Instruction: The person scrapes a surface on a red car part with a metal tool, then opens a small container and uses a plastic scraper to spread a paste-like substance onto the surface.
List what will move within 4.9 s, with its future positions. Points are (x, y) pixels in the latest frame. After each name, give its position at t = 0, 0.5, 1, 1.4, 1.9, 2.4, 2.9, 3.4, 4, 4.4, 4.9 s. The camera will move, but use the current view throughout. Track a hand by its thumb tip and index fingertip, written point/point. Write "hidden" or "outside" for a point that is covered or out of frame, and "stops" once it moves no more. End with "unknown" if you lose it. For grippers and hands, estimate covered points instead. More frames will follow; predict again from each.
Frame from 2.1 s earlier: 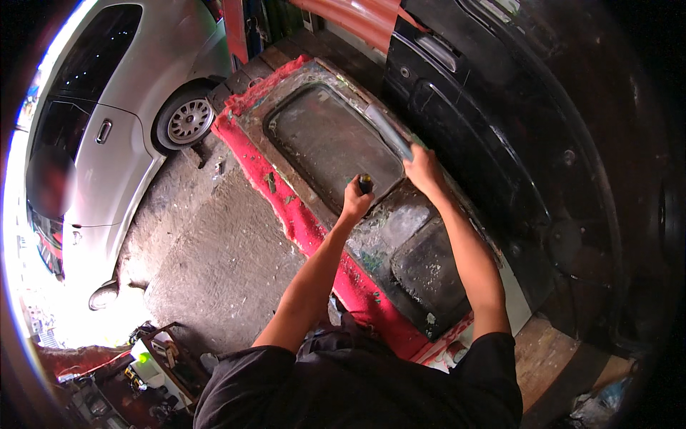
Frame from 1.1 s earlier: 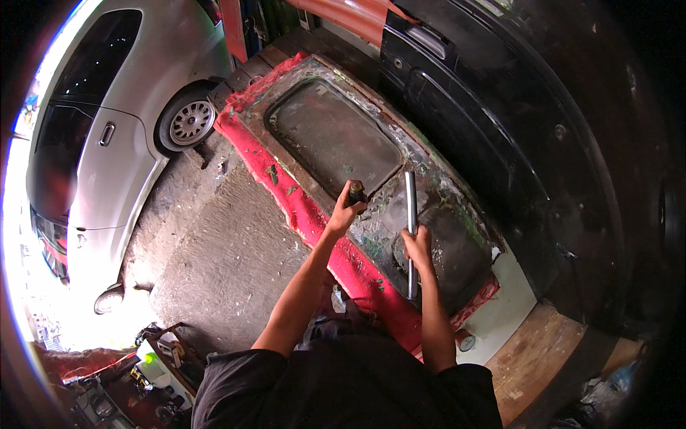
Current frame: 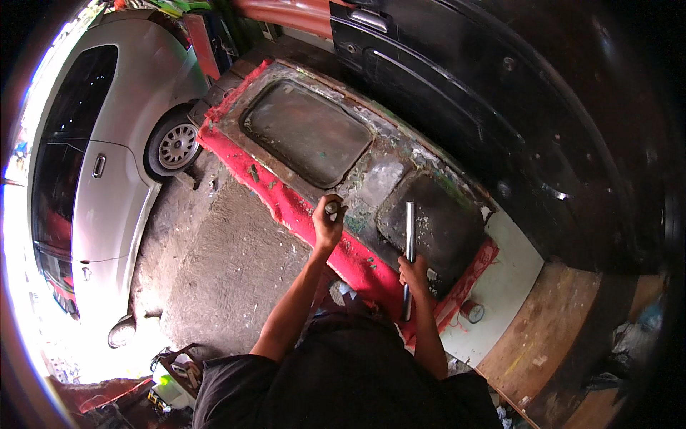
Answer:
silver metal pipe: (409, 261) (410, 273) (410, 283) (390, 291) (384, 300) (389, 294) (375, 294) (334, 283) (307, 279) stops
chisel with black and yellow handle: (333, 208) (323, 214) (344, 222) (336, 221) (342, 217) (342, 234) stops
left hand: (345, 208)/(339, 202) (340, 210)/(332, 204) (359, 227)/(355, 218) (347, 226)/(342, 212) (351, 223)/(340, 214) (342, 241)/(340, 233) (350, 229)/(356, 233) stops
right hand: (399, 258)/(404, 261) (401, 269)/(406, 270) (400, 277)/(405, 280) (382, 284)/(387, 288) (376, 290)/(382, 293) (380, 285)/(385, 289) (368, 282)/(373, 285) (333, 276)/(338, 276) (301, 273)/(317, 271) stops

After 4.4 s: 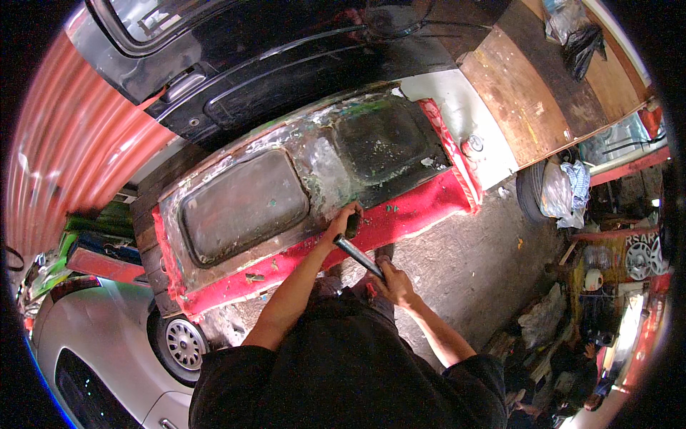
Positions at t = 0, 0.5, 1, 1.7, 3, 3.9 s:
silver metal pipe: (378, 273) (380, 271) (375, 270) (374, 272) (396, 257) (394, 257)
right hand: (372, 276)/(376, 261) (373, 274)/(380, 260) (368, 276)/(375, 262) (366, 277)/(372, 263) (393, 263)/(394, 251) (391, 263)/(392, 250)

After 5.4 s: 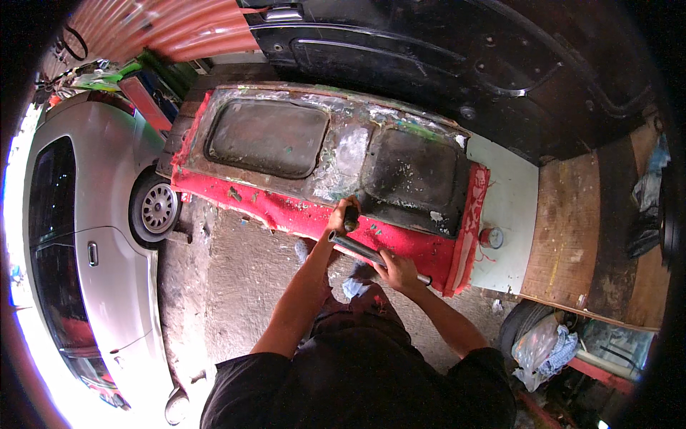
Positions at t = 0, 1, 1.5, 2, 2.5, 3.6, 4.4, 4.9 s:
silver metal pipe: (381, 258) (385, 262) (386, 255) (388, 255) (389, 265) (401, 233) (393, 243) (409, 217)
chisel with black and yellow handle: (350, 217) (351, 219) (348, 212) (350, 206) (353, 216) (320, 189) (305, 201) (324, 195)
left hand: (354, 212)/(354, 212) (352, 201)/(357, 212) (361, 218)/(355, 207) (348, 194)/(355, 203) (351, 201)/(360, 212) (332, 192)/(329, 196) (312, 200)/(311, 192) (333, 195)/(324, 190)
right hand: (374, 266)/(379, 251) (379, 266)/(385, 256) (377, 260)/(383, 246) (379, 260)/(388, 244) (382, 269)/(388, 254) (390, 230)/(400, 225) (383, 244)/(391, 239) (397, 213)/(400, 216)

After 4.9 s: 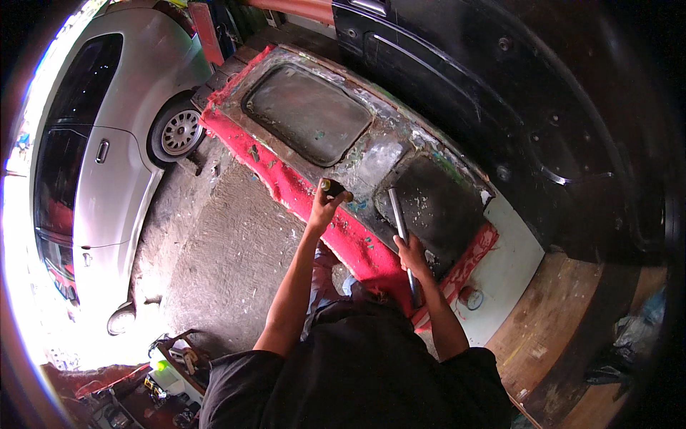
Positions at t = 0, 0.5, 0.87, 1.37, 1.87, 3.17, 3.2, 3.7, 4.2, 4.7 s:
silver metal pipe: (405, 245) (408, 232) (411, 209) (410, 177) (422, 162) (422, 170) (420, 169) (416, 153) (415, 161) (411, 168)
chisel with black and yellow handle: (337, 191) (349, 180) (363, 174) (362, 176) (366, 176) (359, 179) (357, 178) (363, 175) (360, 174) (355, 176)
left hand: (345, 195)/(338, 186) (356, 184)/(353, 178) (369, 183)/(365, 177) (369, 186)/(366, 182) (373, 187)/(370, 183) (368, 185)/(364, 181) (368, 185)/(364, 182) (373, 182)/(368, 179) (370, 182)/(364, 179) (367, 180)/(361, 179)
right hand: (396, 237)/(398, 240) (397, 224)/(402, 227) (397, 202)/(406, 194) (397, 177)/(400, 161) (411, 160)/(416, 153) (412, 168)/(416, 165) (411, 167)/(415, 164) (405, 155)/(408, 148) (404, 160)/(409, 155) (400, 168)/(403, 162)

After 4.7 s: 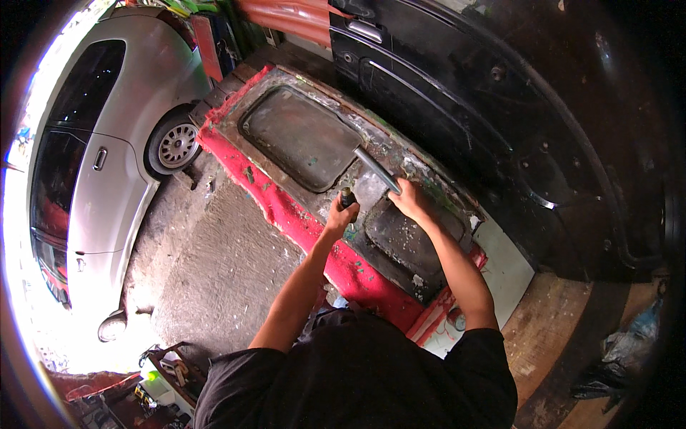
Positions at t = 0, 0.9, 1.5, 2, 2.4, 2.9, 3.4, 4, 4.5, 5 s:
silver metal pipe: (401, 193) (389, 185) (373, 167) (373, 159) (366, 154) (371, 164) (376, 171) (382, 172) (368, 163) (372, 165)
left hand: (358, 205)/(352, 204) (350, 203)/(343, 201) (350, 202)/(342, 200) (349, 202)/(341, 201) (347, 203)/(340, 200) (346, 202)/(339, 201) (350, 205)/(343, 203) (346, 200)/(338, 198) (345, 203)/(338, 201) (349, 203)/(342, 202)
right hand: (390, 193)/(393, 187) (380, 190)/(373, 177) (365, 175)/(358, 161) (365, 167)/(360, 158) (358, 162)/(349, 149) (361, 171)/(355, 161) (367, 174)/(361, 170) (372, 177)/(367, 165) (360, 170)/(351, 162) (361, 173)/(352, 162)

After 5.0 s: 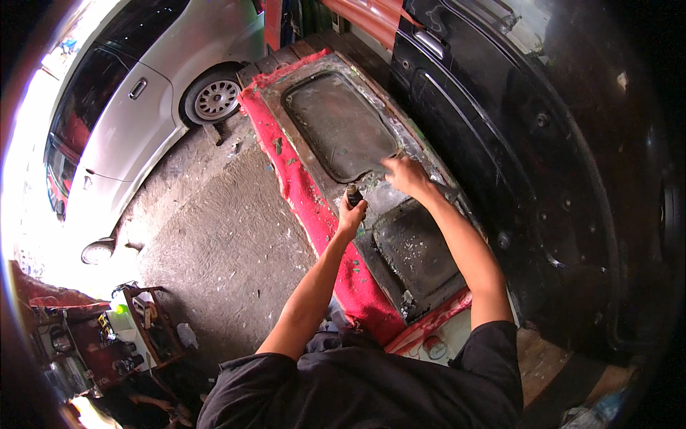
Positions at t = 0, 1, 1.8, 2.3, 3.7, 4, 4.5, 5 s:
silver metal pipe: (400, 172) (401, 175) (399, 247) (369, 289) (342, 295) (342, 298) (345, 296) (337, 288)
chisel with black and yellow handle: (354, 197) (341, 201) (334, 233) (345, 247) (346, 239) stops
left hand: (366, 202)/(360, 199) (352, 200)/(345, 197) (340, 238)/(335, 224) (360, 240)/(348, 249) (365, 235)/(353, 240) stops
right hand: (387, 177)/(382, 163) (389, 177)/(389, 164) (388, 241)/(394, 239) (364, 281)/(375, 277) (332, 288)/(344, 286) (333, 289)/(347, 286) (334, 288)/(348, 287) (326, 283)/(342, 280)

